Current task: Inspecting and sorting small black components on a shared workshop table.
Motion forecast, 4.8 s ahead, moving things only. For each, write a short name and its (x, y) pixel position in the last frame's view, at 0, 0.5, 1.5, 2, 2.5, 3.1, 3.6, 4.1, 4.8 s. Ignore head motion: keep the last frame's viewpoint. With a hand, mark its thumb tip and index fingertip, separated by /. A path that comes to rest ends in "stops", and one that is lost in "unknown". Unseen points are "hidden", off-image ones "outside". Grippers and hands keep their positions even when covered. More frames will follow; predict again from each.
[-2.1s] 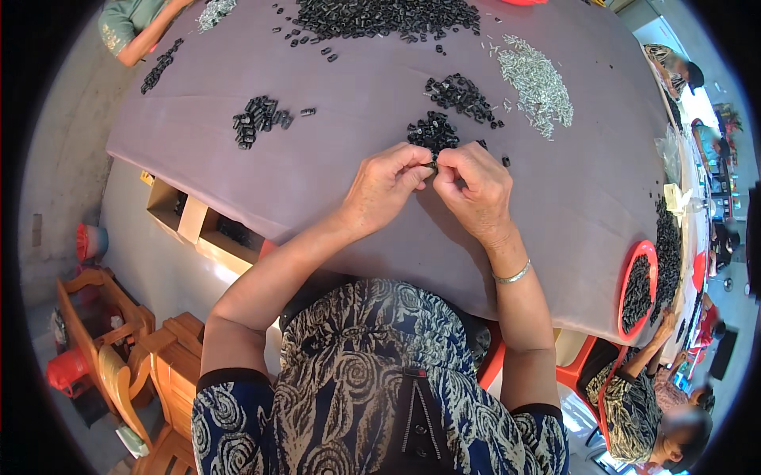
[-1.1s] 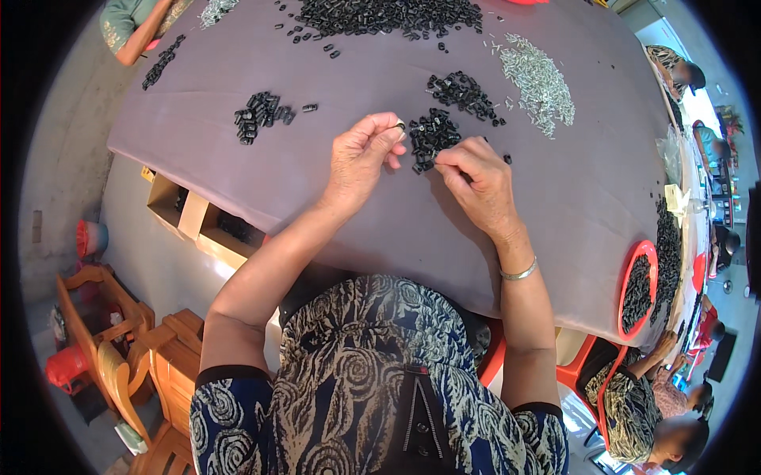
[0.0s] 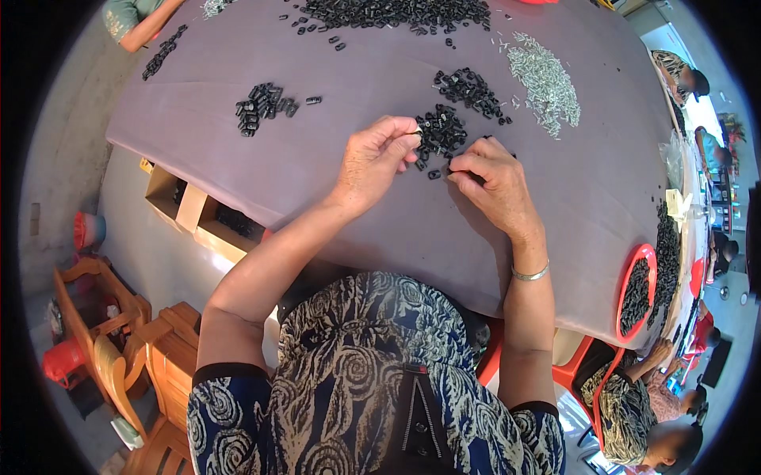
small black plastic shell: (416, 132) (418, 136) (436, 153) stops
small black plastic insert: (451, 171) (450, 172) (451, 155) (445, 157) stops
left hand: (414, 138)/(419, 133) (416, 142)/(422, 136) (430, 158)/(438, 156) stops
right hand: (460, 174)/(460, 169) (458, 170)/(459, 169) (456, 155)/(457, 154) (453, 156)/(449, 152) (456, 157)/(449, 153) (458, 163)/(453, 160) (457, 165)/(454, 162) (458, 165)/(455, 164) (456, 161)/(453, 157)

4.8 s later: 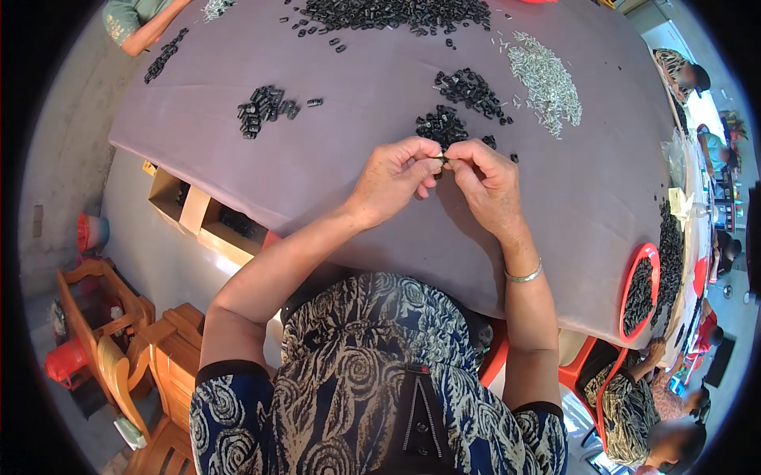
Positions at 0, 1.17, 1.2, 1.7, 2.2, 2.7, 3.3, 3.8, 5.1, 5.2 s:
right hand: (458, 162)/(454, 158) (456, 159)/(456, 159) (456, 160)/(456, 160) (456, 172)/(460, 174) (454, 170)/(458, 171) (460, 169)/(463, 170) (456, 175)/(461, 175) (454, 168)/(460, 169) (468, 145)/(449, 179) (464, 146)/(440, 179)

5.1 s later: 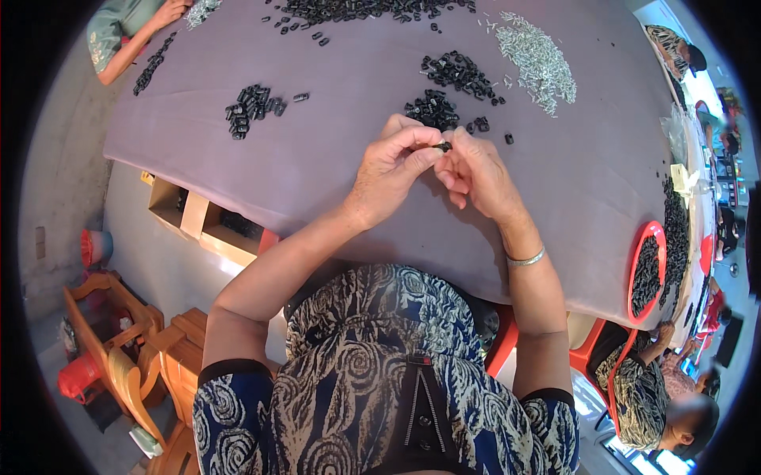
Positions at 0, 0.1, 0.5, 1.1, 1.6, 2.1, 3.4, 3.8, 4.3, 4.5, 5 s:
small black plastic shell: (441, 146) (441, 148) (428, 136) (409, 120) (325, 99) stops
small black plastic shell: hidden hidden hidden (429, 159) (428, 159) (429, 156) (417, 136) (415, 132) (416, 133) (418, 135) (425, 141)
left hand: (433, 151)/(441, 142) (435, 151)/(443, 143) (440, 156)/(449, 148) (402, 128)/(407, 120) (323, 103)/(322, 89) (416, 155)/(423, 136) (414, 138)/(420, 139) (411, 134)/(417, 136) (412, 137)/(420, 137) (413, 138)/(421, 139) (421, 144)/(429, 143)
right hand: (458, 127)/(442, 163) (453, 128)/(432, 163) (449, 138)/(429, 157) (462, 127)/(459, 155) (443, 162)/(440, 155) (445, 164)/(445, 155) (472, 135)/(471, 132) (444, 137)/(442, 134) stops

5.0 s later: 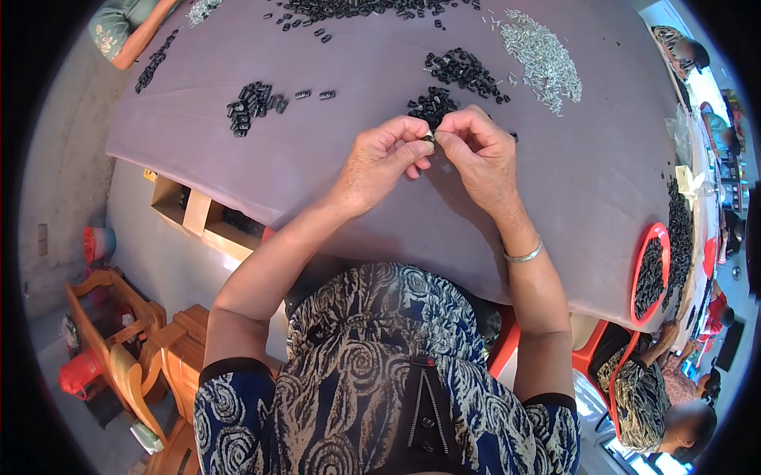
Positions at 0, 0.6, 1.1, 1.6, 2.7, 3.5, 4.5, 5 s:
small black plastic insert: (435, 135) (439, 136) (437, 138) (439, 141) (472, 137) hidden hidden hidden
small black plastic insert: (459, 152) (459, 152) (459, 152) (459, 152) (459, 152) (461, 153) (442, 136) (436, 137)
left hand: (424, 142)/(432, 141) (418, 135)/(427, 135) (420, 130)/(430, 130) (428, 140)/(439, 144) (413, 132)/(420, 130) (417, 136)/(426, 133) (425, 143)/(435, 141) (424, 142)/(434, 138)
right hand: (443, 134)/(445, 135) (447, 136)/(450, 138) (444, 139)/(450, 139) (448, 137)/(451, 138) (484, 137)/(482, 135) (457, 151)/(463, 149) (452, 137)/(447, 134) (449, 136)/(445, 131)

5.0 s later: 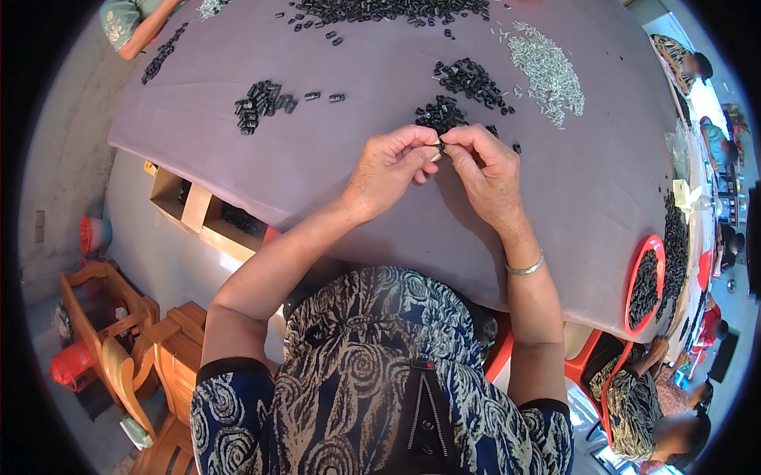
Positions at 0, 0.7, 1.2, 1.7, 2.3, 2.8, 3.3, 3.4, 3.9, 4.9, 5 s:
small black plastic shell: (436, 146) (437, 150) (440, 155) (439, 159) (439, 155) (442, 155) (442, 160) (443, 161) (440, 153) (443, 145) (443, 145)
small black plastic insert: (444, 146) (444, 151) (446, 157) (444, 161) (444, 158) (447, 159) (448, 163) (447, 165) (443, 157) (450, 146) (450, 146)
right hand: (455, 146)/(452, 140) (455, 152)/(453, 149) (454, 155)/(455, 158) (454, 164)/(459, 167) (456, 159)/(457, 164) (456, 156)/(458, 161) (456, 163)/(461, 167) (455, 163)/(460, 168) (454, 155)/(455, 161) (458, 152)/(454, 135) (456, 153)/(451, 137)

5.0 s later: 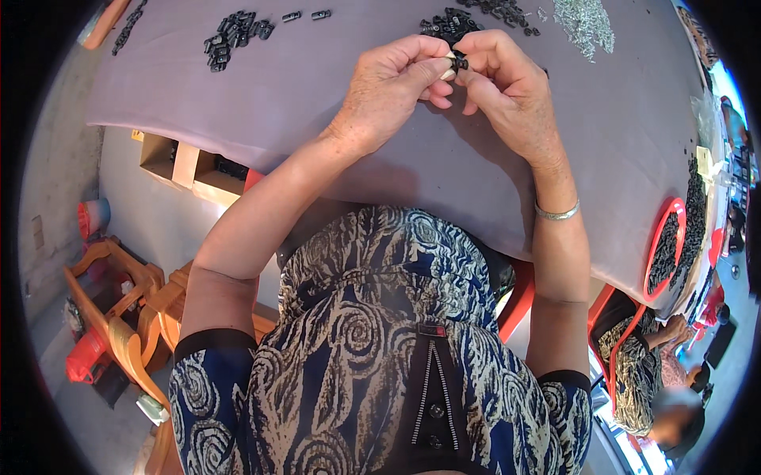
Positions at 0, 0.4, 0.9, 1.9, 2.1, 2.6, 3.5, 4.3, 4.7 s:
small black plastic shell: (453, 62) (453, 61) (453, 61) (448, 65) (450, 68) (441, 50) (448, 56) (452, 66) (457, 68)
small black plastic insert: (463, 63) (462, 64) (461, 63) (456, 68) (449, 92) (432, 144) (429, 145) (460, 65) (464, 65)
right hand: (470, 71)/(463, 53) (468, 68)/(464, 62) (472, 64)/(467, 52) (470, 69)/(469, 61) (469, 64)/(465, 68) (473, 80)/(471, 81) (448, 146)/(444, 137) (475, 66)/(468, 59) (473, 69)/(470, 63)

